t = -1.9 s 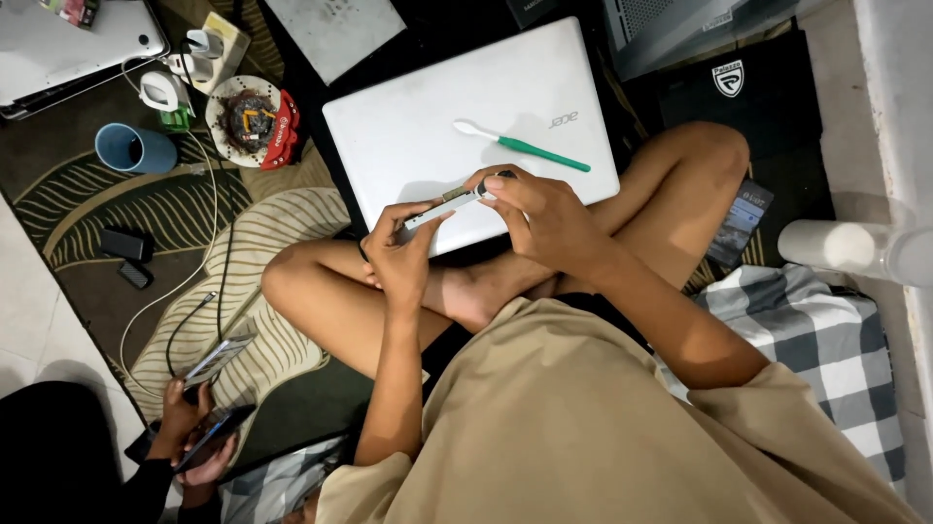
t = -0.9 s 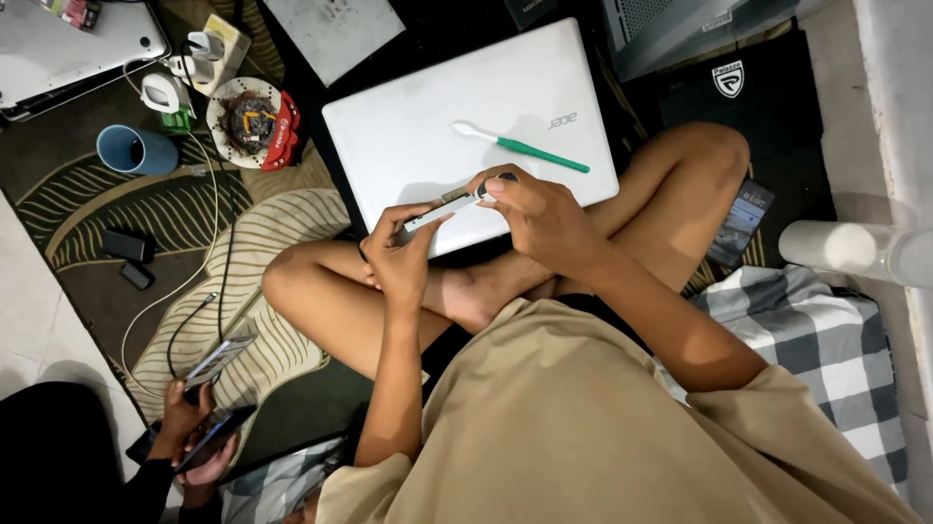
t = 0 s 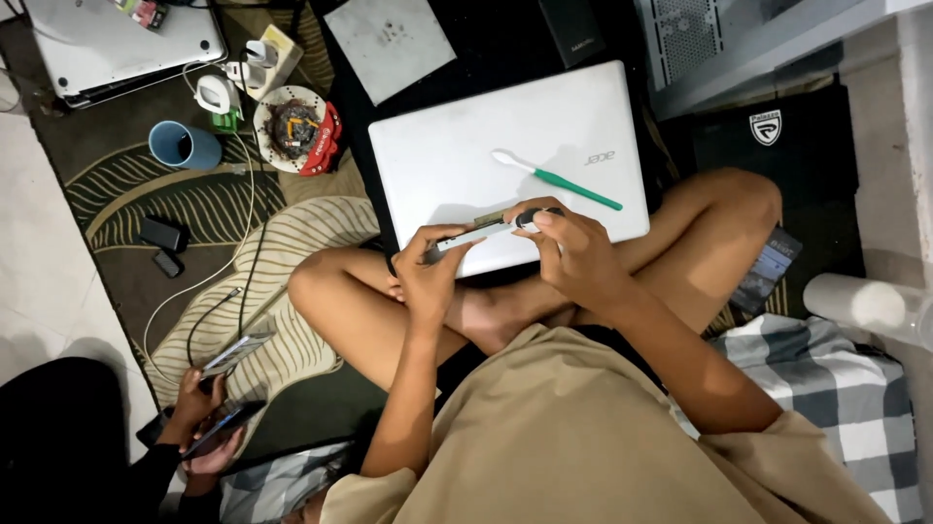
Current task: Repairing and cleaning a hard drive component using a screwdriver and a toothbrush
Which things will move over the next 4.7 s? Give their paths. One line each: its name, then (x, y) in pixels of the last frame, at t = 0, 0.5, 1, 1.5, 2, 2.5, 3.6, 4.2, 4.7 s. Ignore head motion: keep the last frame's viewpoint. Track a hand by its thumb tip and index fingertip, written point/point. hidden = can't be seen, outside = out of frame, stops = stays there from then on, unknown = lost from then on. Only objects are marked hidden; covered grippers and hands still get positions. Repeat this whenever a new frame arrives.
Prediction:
black and white screwdriver: (531, 218) (539, 224) (539, 225) (539, 223) (541, 224) (539, 223) (532, 229) (506, 31) (478, 26)
left hand: (475, 238)/(464, 234) (482, 239)/(469, 234) (481, 238)/(468, 234) (482, 240)/(470, 235) (483, 239)/(471, 236) (482, 238)/(469, 235) (480, 240)/(466, 234) (471, 236)/(449, 225) (466, 235)/(446, 225)
right hand: (534, 227)/(537, 216) (536, 232)/(535, 223) (540, 233)/(533, 224) (538, 232)/(532, 223) (537, 235)/(537, 224) (536, 234)/(535, 225) (534, 246)/(535, 242) (487, 60)/outside (471, 60)/outside

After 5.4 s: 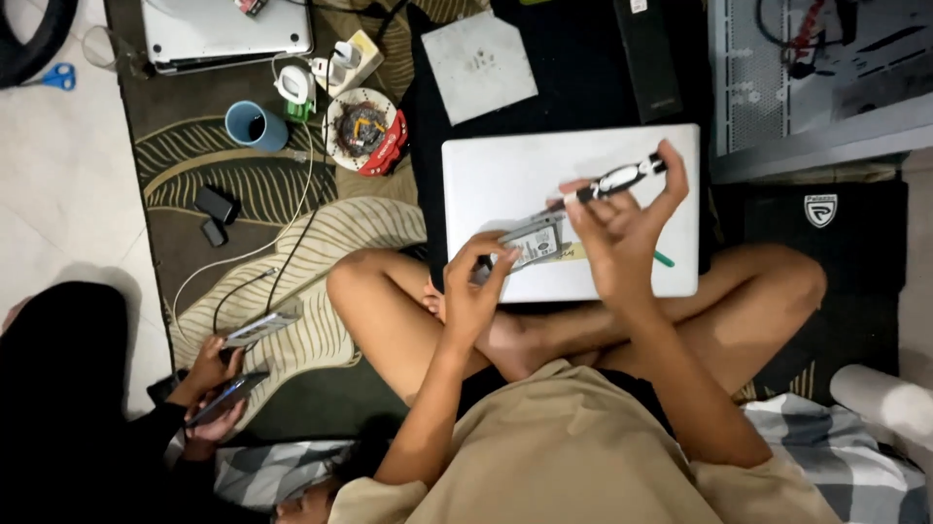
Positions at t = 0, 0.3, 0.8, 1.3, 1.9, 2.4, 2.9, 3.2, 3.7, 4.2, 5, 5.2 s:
silver hard drive in metal caddy: (525, 245) (523, 253) (521, 253) (522, 252) (523, 253) (520, 261) (511, 269) (508, 270) stops
black and white screwdriver: (612, 182) (595, 221) (589, 228) (590, 230) (589, 235) (605, 231) (545, 256) (529, 264) (521, 270) (517, 269) (527, 260) (522, 262)
left hand: (517, 257)/(508, 255) (534, 266)/(520, 248) (524, 262)/(521, 255) (524, 262)/(521, 258) (523, 263)/(523, 261) (529, 269)/(514, 251) (531, 273)/(520, 265) (528, 274)/(515, 267) (534, 279)/(516, 266) (529, 273)/(510, 268) stops
right hand: (574, 213)/(660, 151) (564, 243)/(646, 192) (558, 251)/(639, 200) (559, 250)/(640, 207) (561, 250)/(627, 214) (575, 246)/(664, 206) (533, 271)/(558, 229) (520, 275)/(532, 242) (519, 281)/(503, 269) (523, 284)/(515, 254) (522, 280)/(517, 253) (516, 295)/(505, 261)

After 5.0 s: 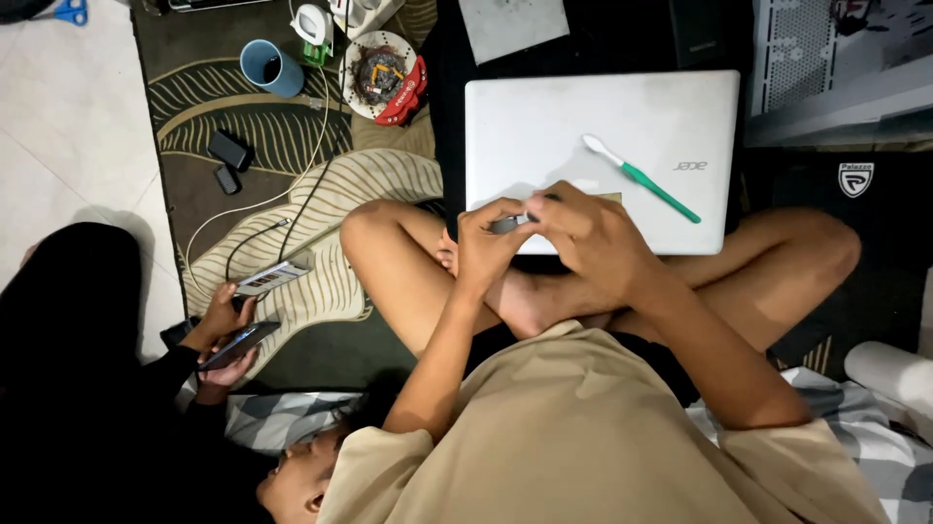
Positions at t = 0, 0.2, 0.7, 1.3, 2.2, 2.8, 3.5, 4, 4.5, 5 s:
silver hard drive in metal caddy: (515, 221) (513, 222) (511, 223) (508, 222) (505, 223) (548, 194) (546, 182) (556, 174) stops
black and white screwdriver: (539, 204) (534, 201) (540, 207) (536, 205) (534, 210) (664, 34) (657, 37) (656, 153) (649, 151) (645, 160)
left hand: (544, 224)/(530, 217) (542, 222)/(533, 214) (549, 228)/(530, 219) (546, 226)/(530, 218) (541, 215)/(529, 221) (543, 203)/(532, 186) (540, 194)/(527, 172) (544, 176)/(536, 163) (583, 192)/(585, 181) (583, 192)/(576, 187)
right hand: (533, 226)/(530, 195) (526, 238)/(517, 198) (528, 227)/(521, 201) (539, 220)/(524, 201) (549, 221)/(505, 208) (625, 60)/outside (612, 67)/outside (625, 166)/(716, 126) (616, 173)/(704, 120) (609, 180)/(701, 128)

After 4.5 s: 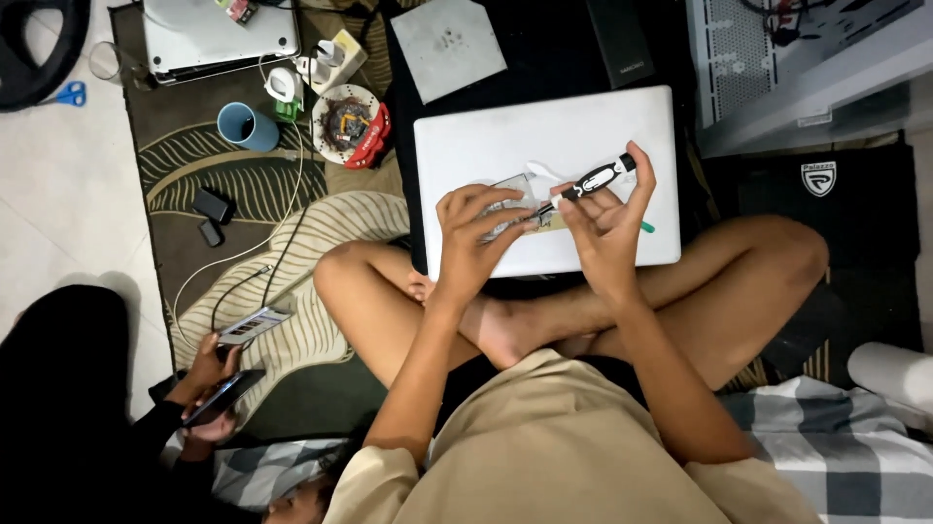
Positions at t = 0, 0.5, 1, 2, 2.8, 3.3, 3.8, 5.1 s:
silver hard drive in metal caddy: (507, 205) (506, 206) (508, 207) (518, 226) (509, 227) (502, 234) stops
black and white screwdriver: (592, 180) (589, 189) (589, 192) (641, 198) (599, 203) (582, 204) (579, 202) (560, 217)
left hand: (534, 223)/(533, 213) (532, 223)/(524, 219) (537, 229)/(526, 216) (512, 235)/(510, 229) (515, 237)/(504, 226) stops
right hand: (565, 202)/(636, 149) (559, 210)/(634, 156) (558, 212)/(632, 161) (603, 206)/(699, 192) (580, 216)/(636, 173) (568, 216)/(611, 167) (565, 215)/(609, 166) (541, 232)/(559, 199)

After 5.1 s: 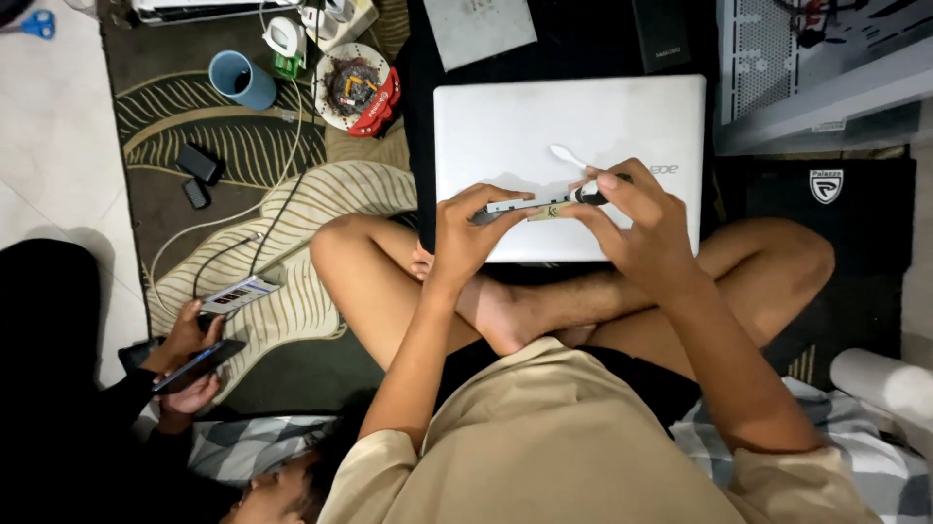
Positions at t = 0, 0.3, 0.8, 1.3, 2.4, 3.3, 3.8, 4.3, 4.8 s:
black and white screwdriver: (593, 191) (601, 189) (604, 183) (604, 190) (599, 190) (590, 192) (654, 145) (578, 42) (585, 46)
green and white toothbrush: (586, 169) (586, 169) (586, 169) (586, 169) (586, 169) (586, 169) (586, 169) (586, 169) (640, 177)
left hand: (532, 212)/(523, 203) (533, 213)/(523, 205) (533, 211)/(522, 205) (535, 213)/(524, 205) (535, 211)/(525, 205) (533, 213)/(522, 206) (532, 216)/(528, 205) (538, 231)/(531, 214) (548, 233)/(530, 192)
right hand: (569, 207)/(596, 170) (569, 205)/(606, 164) (596, 204)/(619, 165) (577, 206)/(607, 164) (575, 205)/(599, 162) (582, 202)/(595, 173) (619, 175)/(703, 118) (603, 58)/(597, 34) (628, 198)/(636, 198)

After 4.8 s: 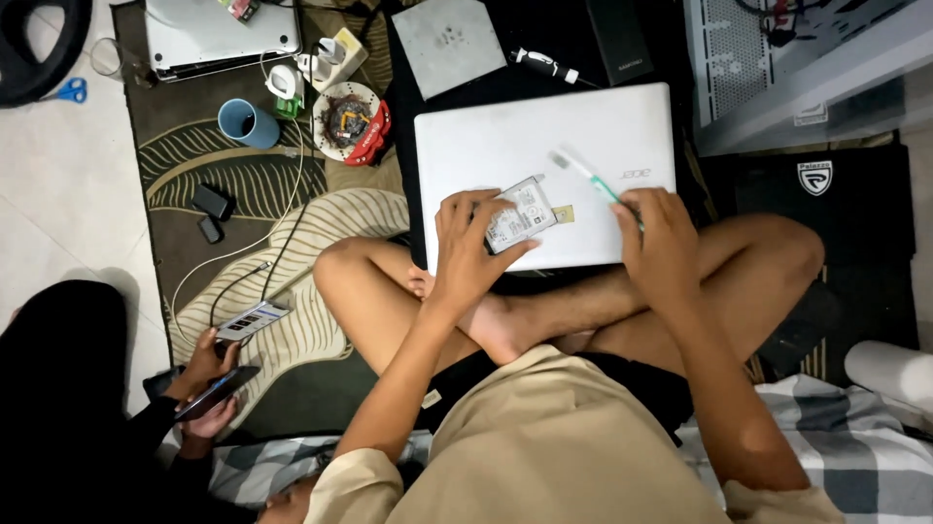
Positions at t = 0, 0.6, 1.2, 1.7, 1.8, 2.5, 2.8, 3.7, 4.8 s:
silver hard drive in metal caddy: (518, 215) (519, 221) (519, 222) (517, 221) (518, 220) (520, 220) (519, 221) (522, 219) (506, 244)
green and white toothbrush: (602, 186) (557, 245) (565, 232) (593, 255) (556, 279) (573, 223) (565, 225) (621, 271) (575, 288)
left hand: (536, 245)/(516, 207) (524, 263)/(495, 205) (525, 266)/(495, 205) (527, 271)/(495, 205) (525, 272)/(494, 204) (528, 271)/(495, 206) (529, 272)/(495, 205) (543, 255)/(513, 194) (456, 234)/(513, 214)
right hand: (611, 207)/(621, 206) (577, 266)/(570, 249) (587, 257)/(582, 244) (607, 281)/(608, 268) (576, 317)/(588, 297) (583, 261)/(576, 246) (584, 247)/(580, 238) (621, 304)/(619, 273) (601, 315)/(588, 301)

